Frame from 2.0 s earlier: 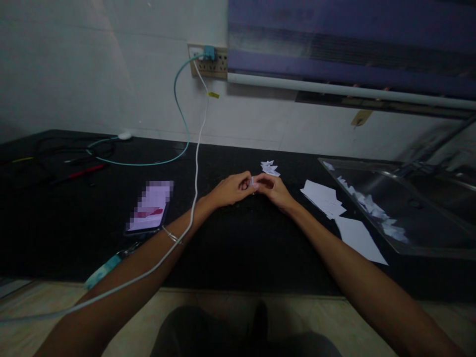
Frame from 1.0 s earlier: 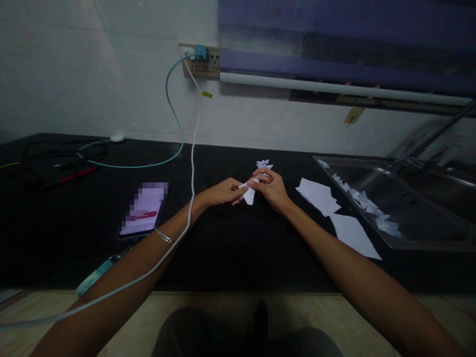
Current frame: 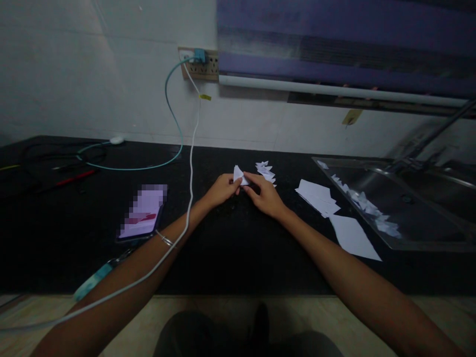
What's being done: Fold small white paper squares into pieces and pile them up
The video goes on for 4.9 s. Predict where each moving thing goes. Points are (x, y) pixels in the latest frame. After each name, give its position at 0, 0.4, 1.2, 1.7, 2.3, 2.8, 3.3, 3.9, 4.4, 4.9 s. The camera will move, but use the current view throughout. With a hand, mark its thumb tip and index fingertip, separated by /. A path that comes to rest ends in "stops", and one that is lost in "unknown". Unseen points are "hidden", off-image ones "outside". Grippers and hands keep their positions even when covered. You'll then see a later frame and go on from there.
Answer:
left hand: (244, 178)/(238, 192) (245, 177)/(239, 190) (249, 178)/(242, 188) (248, 176)/(242, 190) (242, 165)/(239, 182) (245, 172)/(240, 181) (242, 167)/(238, 182) (245, 169)/(246, 170) (245, 170)/(243, 173) (243, 171)/(245, 170)
right hand: (245, 188)/(240, 174) (246, 188)/(240, 177) (246, 185)/(243, 177) (247, 185)/(241, 178) (250, 176)/(249, 177) (241, 184)/(244, 193) (242, 182)/(242, 189) (251, 175)/(249, 173) (253, 172)/(252, 173) (253, 174)/(255, 176)

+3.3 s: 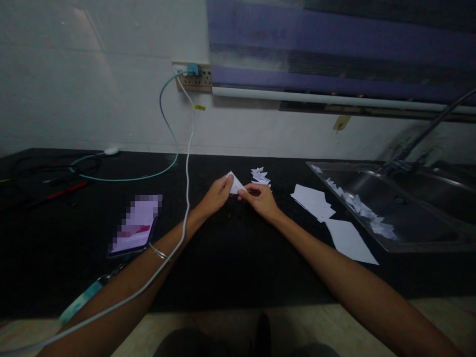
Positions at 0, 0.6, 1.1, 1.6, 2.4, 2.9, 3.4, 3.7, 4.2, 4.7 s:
left hand: (236, 175)/(233, 189) (239, 176)/(241, 177) (239, 178)/(238, 181) (237, 179)/(240, 177) (236, 179)/(233, 175) (240, 179)/(237, 189) (240, 183)/(237, 192) (240, 187)/(240, 198) (244, 190)/(242, 201) (242, 183)/(237, 192)
right hand: (237, 190)/(238, 196) (245, 182)/(244, 180) (247, 179)/(246, 180) (247, 181)/(249, 183) (245, 185)/(250, 184) (241, 190)/(245, 184) (241, 188)/(242, 196) (238, 189)/(242, 198) (242, 185)/(245, 198) (240, 186)/(244, 198)

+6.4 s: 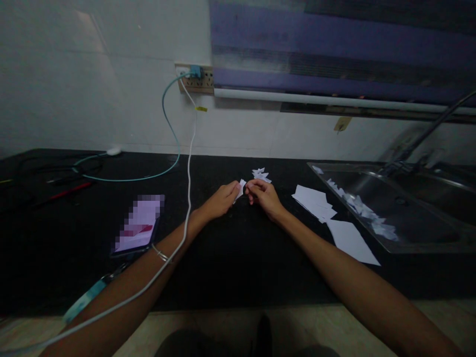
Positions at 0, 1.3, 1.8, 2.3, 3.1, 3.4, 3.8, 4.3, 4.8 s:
small folded white paper: (241, 188) (240, 197) (240, 195) (242, 198) (241, 184) (242, 182) (241, 185) (240, 191) (240, 191)
left hand: (242, 185)/(241, 196) (242, 189)/(237, 199) (241, 188)/(237, 197) (243, 192)/(240, 199) (240, 176)/(235, 181) (237, 175)/(237, 179) (234, 182)/(234, 179) (244, 188)/(242, 195) (244, 187)/(240, 197)
right hand: (245, 184)/(246, 188) (242, 190)/(244, 192) (243, 188)/(243, 189) (242, 189)/(245, 193) (241, 189)/(246, 192) (246, 188)/(245, 190) (249, 184)/(250, 179) (247, 186)/(246, 182) (245, 187)/(246, 183)

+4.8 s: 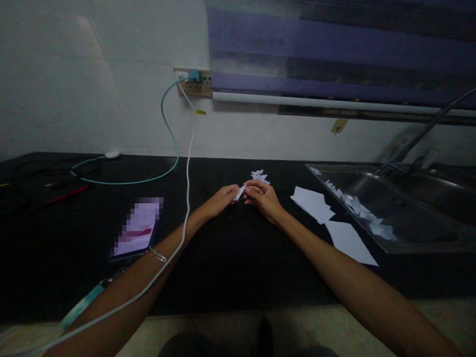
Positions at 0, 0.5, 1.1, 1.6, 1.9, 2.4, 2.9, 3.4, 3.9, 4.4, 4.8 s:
left hand: (243, 189)/(240, 199) (243, 190)/(240, 200) (245, 194)/(242, 202) (241, 190)/(235, 201) (240, 191)/(238, 199) (241, 195)/(240, 200) (243, 194)/(239, 202) (244, 197)/(241, 203) (242, 202)/(241, 205) (237, 194)/(238, 196) (245, 185)/(247, 195)
right hand: (244, 189)/(245, 185) (243, 189)/(242, 192) (242, 192)/(243, 195) (245, 188)/(247, 189) (245, 188)/(243, 190) (242, 190)/(244, 190) (243, 190)/(245, 191) (244, 191)/(245, 192) (242, 193)/(243, 192) (245, 195)/(248, 199) (249, 193)/(246, 193)

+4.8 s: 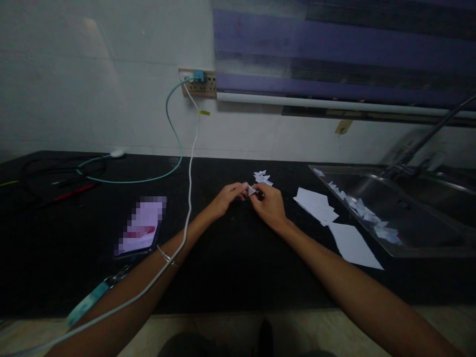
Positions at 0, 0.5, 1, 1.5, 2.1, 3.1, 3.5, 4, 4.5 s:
small folded white paper: (250, 190) (247, 197) (246, 200) (247, 194) (247, 197) (243, 196) (240, 191) stops
left hand: (248, 185)/(250, 195) (250, 194)/(248, 212) (247, 199)/(246, 211) (249, 192)/(248, 201) (247, 186)/(246, 208) (249, 192)/(241, 206) (247, 192)/(240, 203) (245, 187)/(239, 197) (244, 185)/(241, 189)
right hand: (252, 193)/(249, 193) (246, 198)/(241, 191) (245, 202)/(239, 197) (251, 193)/(248, 194) (251, 196)/(244, 195) (242, 192)/(244, 196) (241, 195)/(243, 187) (238, 202)/(241, 189) (240, 196)/(242, 188)

